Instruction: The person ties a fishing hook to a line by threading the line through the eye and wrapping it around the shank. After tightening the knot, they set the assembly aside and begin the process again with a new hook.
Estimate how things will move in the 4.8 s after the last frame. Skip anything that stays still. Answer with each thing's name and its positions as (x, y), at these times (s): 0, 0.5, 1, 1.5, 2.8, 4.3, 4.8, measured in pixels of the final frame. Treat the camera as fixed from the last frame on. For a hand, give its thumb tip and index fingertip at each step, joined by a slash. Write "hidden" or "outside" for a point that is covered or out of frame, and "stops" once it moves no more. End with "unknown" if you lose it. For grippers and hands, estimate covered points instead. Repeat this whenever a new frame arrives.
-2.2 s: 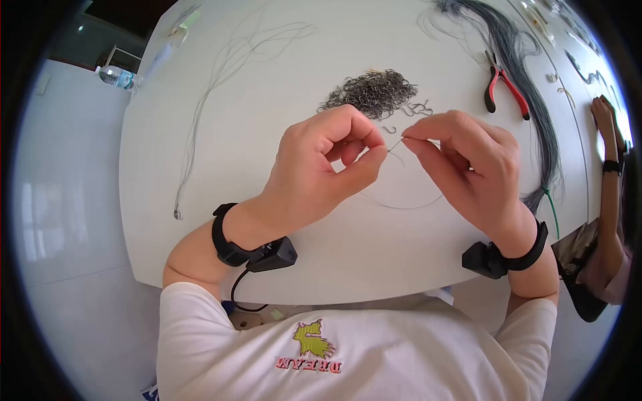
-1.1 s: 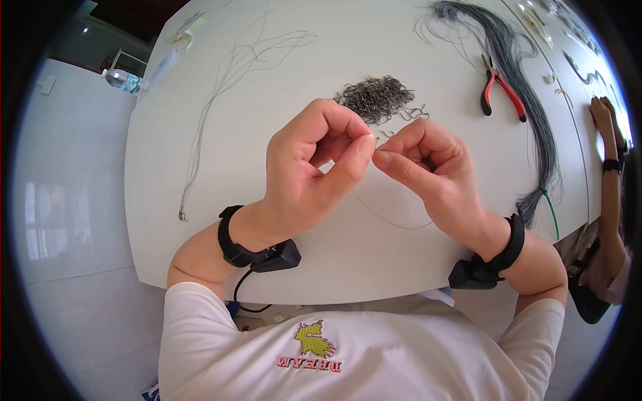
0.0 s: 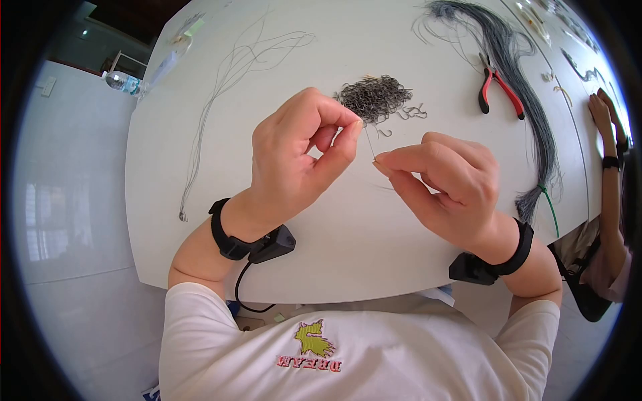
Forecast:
small metal fishing hook: (362, 122) (386, 152) (390, 161) (382, 150) (386, 154) (385, 154) (384, 148)
thin gray fishing line: (383, 187) (402, 168) (410, 170) (399, 210) (405, 164) (404, 157) (388, 156)
left hand: (349, 127)/(343, 128) (364, 153)/(366, 153) (373, 159)/(371, 163) (363, 149)/(363, 152) (364, 151)/(369, 155) (368, 153)/(368, 153) (368, 151)/(365, 150)
right hand: (395, 159)/(390, 158) (405, 147)/(402, 137) (405, 131)/(404, 126) (384, 138)/(383, 137) (411, 132)/(410, 125) (413, 127)/(411, 125) (383, 154)/(384, 149)

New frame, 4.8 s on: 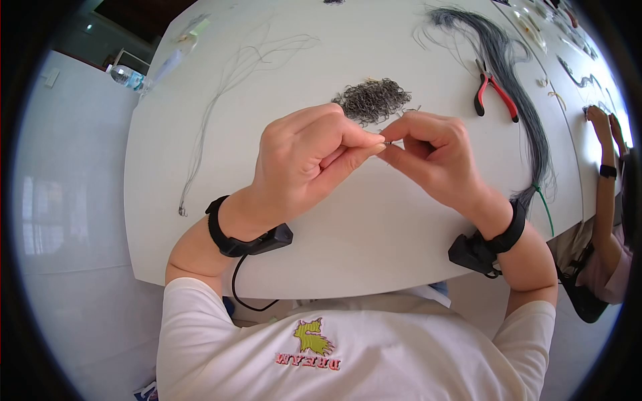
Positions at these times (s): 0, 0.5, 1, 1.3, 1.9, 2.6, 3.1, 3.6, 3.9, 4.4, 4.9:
small metal fishing hook: (386, 142) (375, 129) (391, 152) (389, 150) (375, 129) (392, 154) (382, 139) (378, 133) (386, 146) (394, 161) (382, 138)
thin gray fishing line: (389, 150) (369, 157) (405, 159) (399, 169) (373, 149) (405, 161) (383, 203) (370, 161) (385, 162) (405, 171) (377, 203)
left hand: (371, 145)/(369, 144) (358, 130)/(360, 129) (369, 151)/(371, 151) (372, 153)/(375, 153) (363, 131)/(358, 133) (373, 156)/(371, 154) (368, 146)/(363, 144) (361, 133)/(362, 134) (369, 147)/(372, 146) (375, 163)/(375, 161) (371, 143)/(367, 143)
right hand: (384, 150)/(385, 145) (396, 160)/(391, 159) (405, 127)/(404, 121) (385, 129)/(384, 132) (391, 163)/(386, 159) (401, 131)/(399, 126) (382, 153)/(384, 156) (400, 165)/(392, 159) (414, 153)/(406, 144) (402, 136)/(403, 130) (384, 154)/(386, 153)

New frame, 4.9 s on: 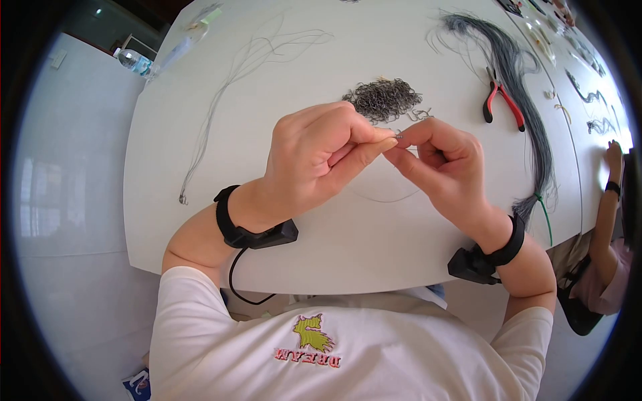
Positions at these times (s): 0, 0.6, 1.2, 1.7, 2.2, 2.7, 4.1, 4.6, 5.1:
small metal fishing hook: (396, 136) (391, 126) (380, 114) (400, 147) (410, 166) (407, 167) (287, 34) (296, 41) (375, 109)
thin gray fishing line: (386, 200) (383, 166) (376, 169) (405, 161) (424, 166) (401, 200) (341, 72) (305, 62) (405, 163)
left hand: (385, 140)/(381, 140) (377, 127)/(373, 133) (371, 118)/(356, 129) (383, 149)/(381, 145) (389, 166)/(396, 164) (390, 170)/(398, 163) (281, 39)/(288, 51) (277, 43)/(297, 46) (361, 101)/(365, 109)
right hand: (395, 152)/(397, 151) (406, 163)/(405, 158) (398, 167)/(396, 160) (423, 154)/(423, 146) (422, 127)/(425, 121) (393, 149)/(392, 154) (415, 146)/(416, 142) (417, 160)/(415, 153) (423, 138)/(421, 113)

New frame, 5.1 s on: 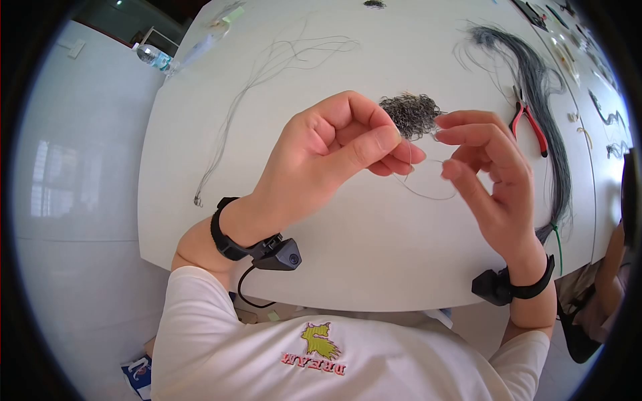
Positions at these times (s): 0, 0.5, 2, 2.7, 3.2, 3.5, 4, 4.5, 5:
small metal fishing hook: (400, 134) (419, 168) (388, 113) (379, 107) (405, 146) (418, 172) (417, 169) (401, 144) (404, 149)
thin gray fishing line: (426, 196) (424, 181) (474, 109) (469, 104) (429, 159) (479, 115) stops
left hand: (386, 126)/(389, 133) (402, 168)/(402, 162) (379, 111)/(383, 120) (373, 105)/(374, 110) (390, 151)/(387, 145) (401, 172)/(402, 169) (398, 169)/(399, 167) (384, 151)/(384, 145) (386, 152)/(385, 147)
right hand: (447, 166)/(447, 140) (421, 183)/(433, 177) unknown

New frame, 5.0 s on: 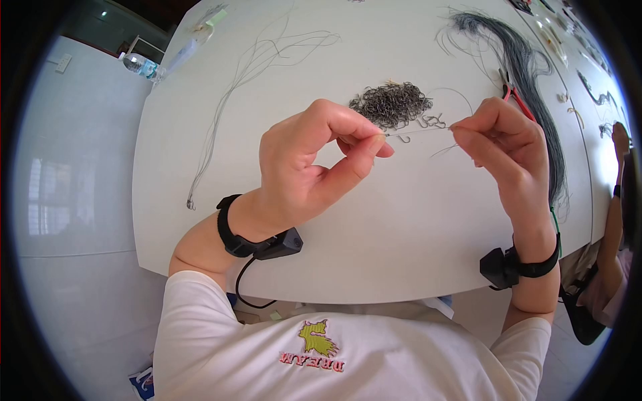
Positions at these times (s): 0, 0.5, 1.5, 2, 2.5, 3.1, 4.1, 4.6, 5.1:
small metal fishing hook: (385, 134) (380, 128) (405, 165) stops
left hand: (367, 139)/(366, 134) (365, 132)/(361, 130) (381, 164)/(388, 157) (379, 163)/(388, 157) (380, 163)/(387, 160) stops
right hand: (461, 137)/(465, 139) (487, 121)/(489, 124) (417, 167)/(415, 167) (413, 167)/(409, 170) stops

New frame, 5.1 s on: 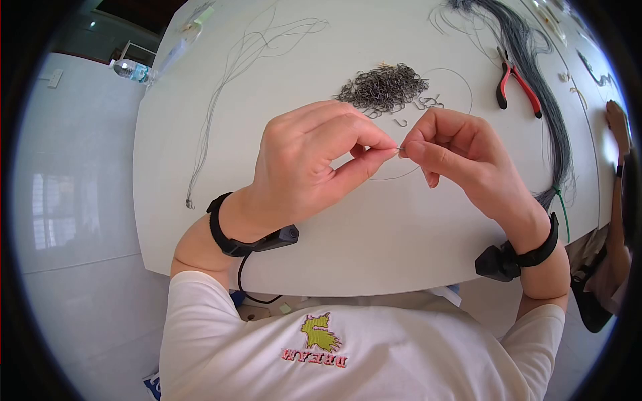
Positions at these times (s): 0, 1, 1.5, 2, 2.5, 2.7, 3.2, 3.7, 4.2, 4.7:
small metal fishing hook: (402, 149) (403, 150) (403, 150) (403, 150) (402, 150) (403, 151) (400, 148) (400, 147) (403, 149) (252, 76)
thin gray fishing line: (463, 78) (463, 79) (463, 79) (463, 79) (463, 79) (463, 79) (462, 79) (463, 79) (467, 77) (341, 69)
right hand: (410, 145)/(410, 155) (410, 147)/(409, 157) (411, 145)/(409, 155) (414, 145)/(408, 155) (412, 146)/(408, 156) (411, 146)/(408, 156) (409, 149)/(406, 153) (410, 154)/(407, 154) (417, 154)/(421, 157) (470, 100)/(469, 101)

